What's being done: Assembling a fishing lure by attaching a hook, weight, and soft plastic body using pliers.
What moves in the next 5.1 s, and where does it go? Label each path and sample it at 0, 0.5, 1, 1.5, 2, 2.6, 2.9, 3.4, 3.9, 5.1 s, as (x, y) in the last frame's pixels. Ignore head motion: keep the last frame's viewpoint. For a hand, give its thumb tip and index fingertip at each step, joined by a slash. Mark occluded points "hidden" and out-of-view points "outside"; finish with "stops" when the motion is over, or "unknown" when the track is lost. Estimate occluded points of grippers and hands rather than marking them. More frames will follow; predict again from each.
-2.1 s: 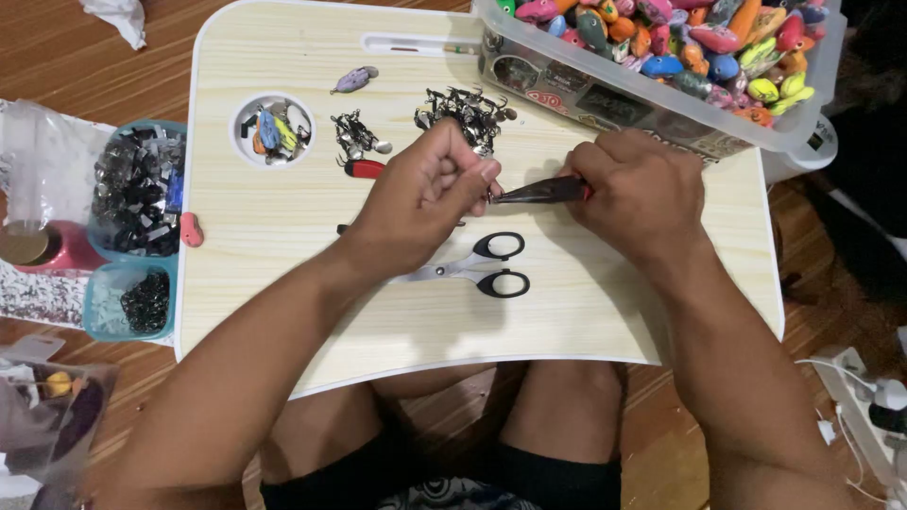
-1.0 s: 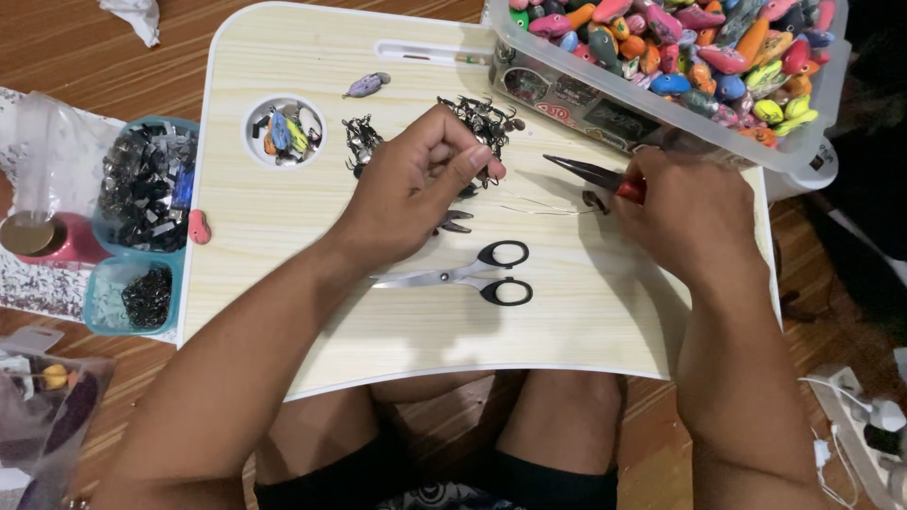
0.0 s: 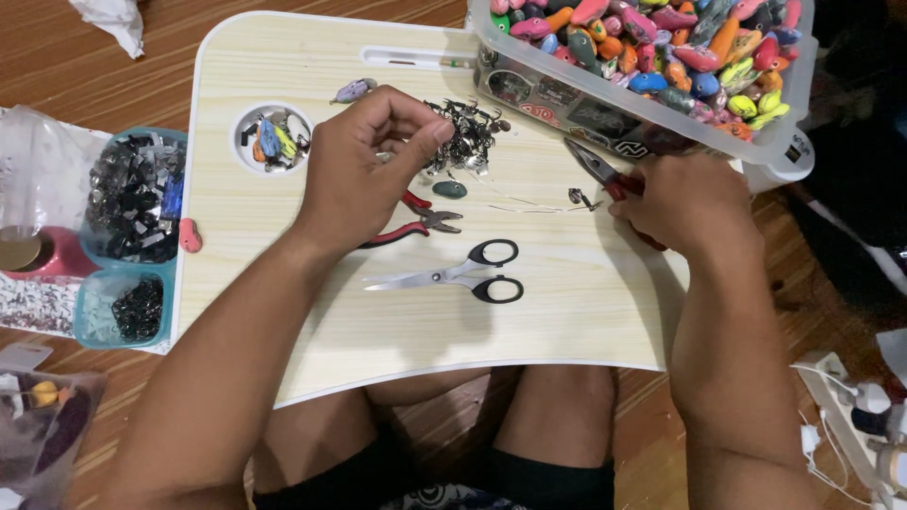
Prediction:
thin threading wire: (522, 200) (522, 200) hidden hidden hidden hidden hidden (506, 149) (492, 164) (490, 170)
left hand: (445, 136)/(441, 134) (448, 136)/(441, 135) (444, 139)/(438, 133) (442, 130)/(434, 114) (446, 136)/(433, 113) (447, 140)/(432, 109) (449, 147)/(436, 112) (463, 156)/(463, 112) (467, 164)/(463, 121) (465, 167)/(461, 125)
right hand: (623, 210)/(648, 198) (526, 198)/(526, 171) (485, 188)/(493, 183) (488, 189)/(494, 183) (479, 184)/(487, 182) (474, 179)/(485, 181) (506, 154)/(512, 160) (621, 142)/(593, 143) (606, 162)/(571, 166) (603, 180)/(566, 186)

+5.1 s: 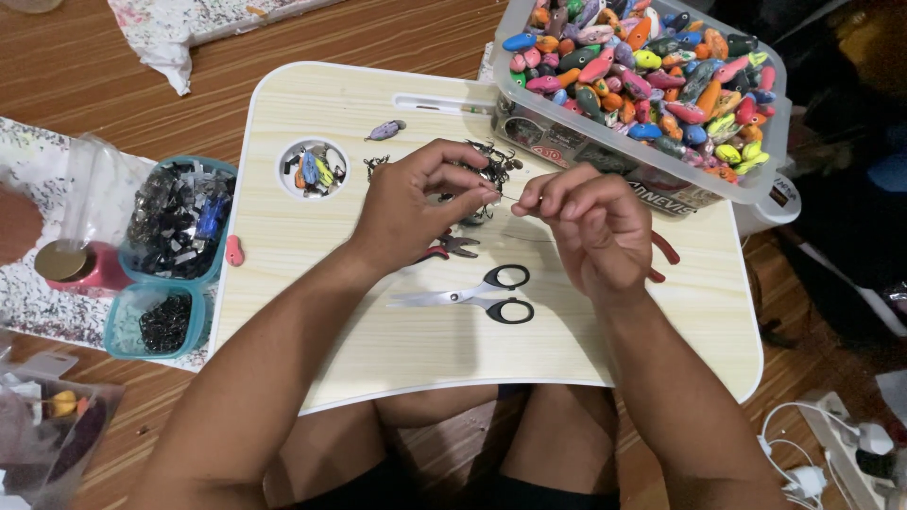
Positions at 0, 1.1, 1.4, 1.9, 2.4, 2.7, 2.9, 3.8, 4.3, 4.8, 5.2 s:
dark green lure body: (472, 220) (472, 220) (472, 220) (472, 220) (472, 220) (475, 222) (472, 221) (472, 159) (492, 178) (475, 168) (476, 174)
thin threading wire: (510, 198) (514, 198) (506, 209) (510, 202) (546, 173) (584, 179) hidden hidden (518, 195) (507, 192) (503, 195)
fishing hook with swivel and spinner blade: (492, 200) (502, 201) (498, 226) (506, 206) (557, 210) (584, 211) (569, 217) (547, 226) (511, 239) (501, 231) hidden
left hand: (487, 197)/(485, 164) (494, 194)/(494, 194) (488, 208)/(495, 207) (503, 213)/(508, 199) (473, 187)/(481, 167) (478, 237)/(480, 215) (480, 231)/(485, 217) (471, 169)/(481, 128) (478, 181)/(490, 151) (453, 160)/(477, 132) (458, 166)/(482, 139)
right hand: (601, 209)/(571, 214) (527, 201)/(520, 191) (514, 210)/(512, 204) (520, 202)/(520, 193) (569, 179)/(584, 178) (639, 148)/(637, 153) (582, 161)/(571, 161) (548, 186)/(541, 173) (516, 205)/(524, 179) (510, 207)/(517, 193) (508, 212)/(514, 199)

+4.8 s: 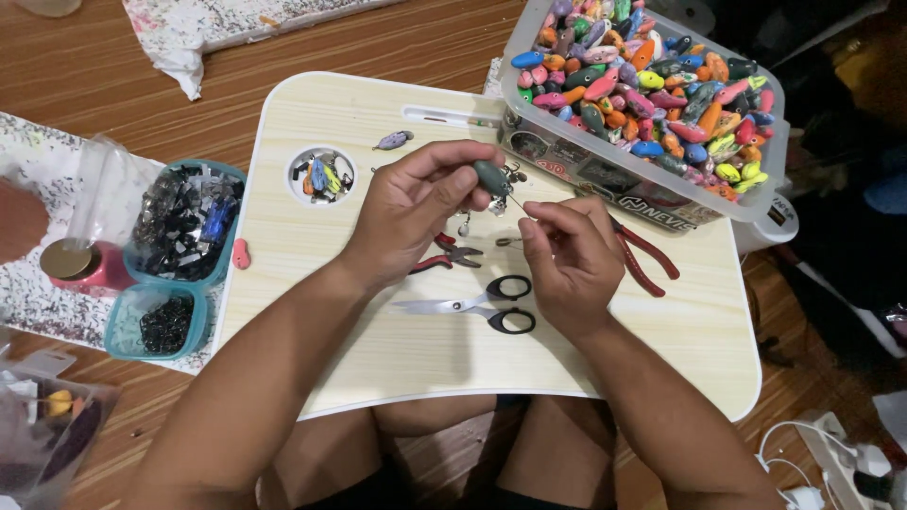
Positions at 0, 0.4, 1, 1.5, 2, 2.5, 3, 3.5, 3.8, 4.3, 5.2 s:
dark green lure body: (492, 178) (494, 184) (504, 197) (505, 198) (508, 201) (506, 201) (506, 200) (508, 202) (508, 204) (509, 214) (517, 217)
fishing hook with swivel and spinner blade: (510, 241) hidden hidden hidden hidden hidden hidden hidden hidden (524, 259) (503, 260)
left hand: (467, 170)/(490, 143) (472, 175)/(496, 150) (483, 191)/(507, 168) (485, 192)/(512, 171) (489, 196)/(513, 174) (488, 195)/(513, 173) (487, 195)/(511, 174) (490, 198)/(511, 178) (491, 200)/(512, 180) (489, 208)/(510, 191) (509, 215)/(520, 203)
right hand: (520, 218)/(527, 204) (518, 222)/(524, 209) (518, 224)/(521, 211) (517, 224)/(523, 210) (522, 225)/(525, 213) (522, 224)/(524, 214) (521, 225)/(523, 214) (523, 223)/(523, 213) (523, 224)/(523, 213) (527, 229)/(525, 224) (523, 226)/(517, 217)

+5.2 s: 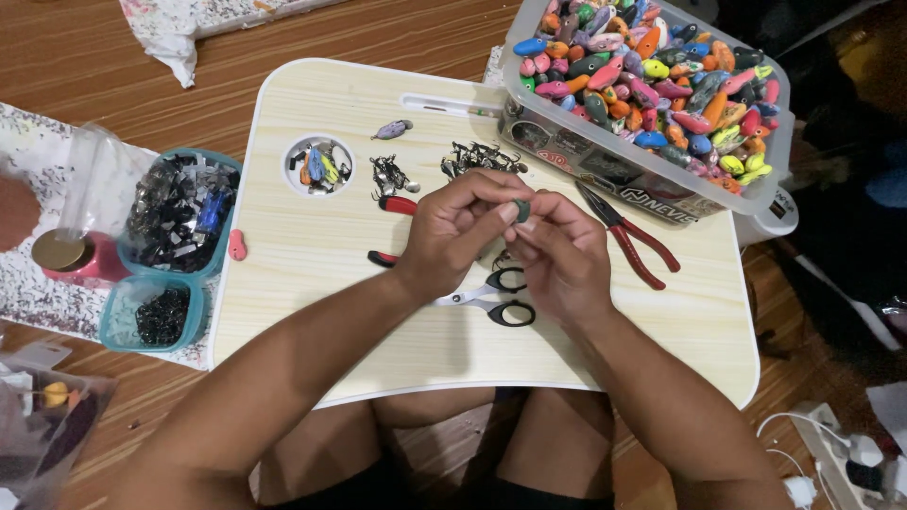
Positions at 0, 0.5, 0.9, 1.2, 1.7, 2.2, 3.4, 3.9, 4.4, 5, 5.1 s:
dark green lure body: (520, 211) (483, 171) (499, 184) (500, 197) (499, 196) (459, 146) (506, 197) (510, 201) (514, 205) (513, 217) (514, 218)
fishing hook with swivel and spinner blade: (505, 255) (503, 256) (488, 276) (482, 266) (484, 266) hidden (512, 253) (513, 251) (511, 251) (502, 250) (500, 252)
left hand: (511, 209)/(522, 197) (470, 163)/(486, 140) (508, 197)/(494, 168) (517, 211)/(490, 185) (515, 211)/(488, 183) (452, 144)/(455, 104) (486, 187)/(516, 169) (493, 193)/(518, 175) (497, 198)/(521, 181) (497, 210)/(520, 197) (499, 214)/(517, 200)
right hand: (525, 221)/(519, 212) (505, 216)/(496, 195) (491, 242)/(493, 231) (487, 239)/(495, 237) (485, 236)/(494, 234) (518, 211)/(518, 192) (521, 224)/(521, 213) (524, 222)/(524, 214) (522, 225)/(524, 218) stops

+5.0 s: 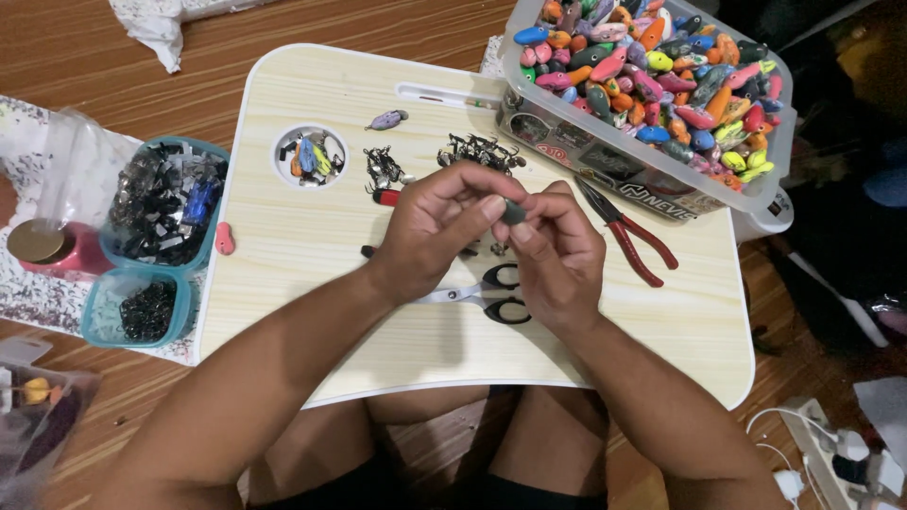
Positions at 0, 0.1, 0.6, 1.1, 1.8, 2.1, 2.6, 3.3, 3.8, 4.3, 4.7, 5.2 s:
dark green lure body: (512, 213) (512, 214) (513, 219) (478, 169) (488, 185) (487, 184) (466, 161) (500, 212) (490, 204) (490, 202) (478, 201) (489, 208)
thin threading wire: hidden hidden hidden (491, 199) (482, 202) (478, 203) (471, 205) (516, 202) (552, 199) (516, 199) (511, 200) (514, 209)
fishing hook with swivel and spinner blade: (500, 246) (498, 248) hidden hidden hidden hidden hidden (481, 223) (471, 218) stops
left hand: (496, 206)/(519, 192) (497, 210)/(516, 195) (509, 212)/(519, 205) (459, 159)/(477, 139) (510, 203)/(484, 167) (512, 202)/(482, 167) (469, 160)/(452, 139) (515, 219)/(521, 204) (502, 208)/(507, 195) (503, 211)/(501, 191) (499, 205)/(498, 197) (500, 219)/(507, 206)
right hand: (519, 221)/(518, 208) (519, 225)/(517, 213) (518, 228)/(513, 217) (506, 220)/(496, 198) (486, 230)/(487, 224) (485, 230)/(487, 226) (475, 227)/(475, 215) (516, 211)/(523, 193) (603, 191)/(679, 157) (516, 202)/(515, 190) (520, 203)/(519, 196) (528, 207)/(519, 205)

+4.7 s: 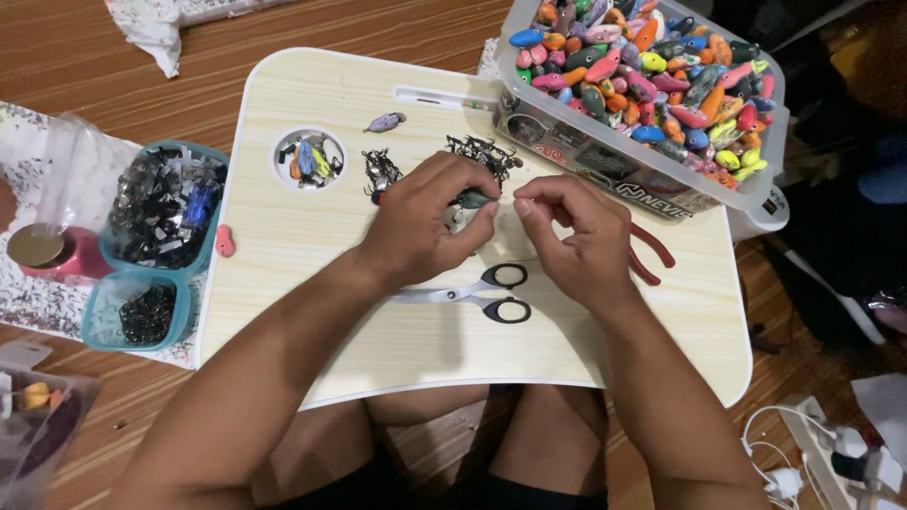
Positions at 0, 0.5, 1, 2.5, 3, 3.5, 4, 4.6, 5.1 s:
dark green lure body: (475, 200) (486, 206) (482, 218) (492, 229) (530, 189) (515, 203) (522, 209) (526, 209) (522, 198)
thin threading wire: (507, 198) (510, 208) (515, 225) hidden hidden hidden hidden (550, 212) (547, 194)
fishing hook with swivel and spinner blade: (458, 217) (464, 214) (458, 223) hidden (507, 191) (497, 201) (494, 214) (500, 227) (502, 203)
left hand: (496, 203)/(495, 195) (497, 217)/(503, 204) (497, 231)/(504, 221) (504, 225)/(522, 215) (500, 201)/(496, 181) (493, 201)/(493, 191) (494, 206)/(500, 204) (502, 214)/(513, 204) (493, 199)/(504, 192)
right hand: (517, 201)/(516, 194) (525, 205)/(516, 203) (538, 217)/(526, 229) (524, 225)/(515, 213) (545, 201)/(542, 181) (528, 200)/(521, 195) (527, 215)/(524, 199) (533, 213)/(531, 196) (560, 195)/(559, 191)

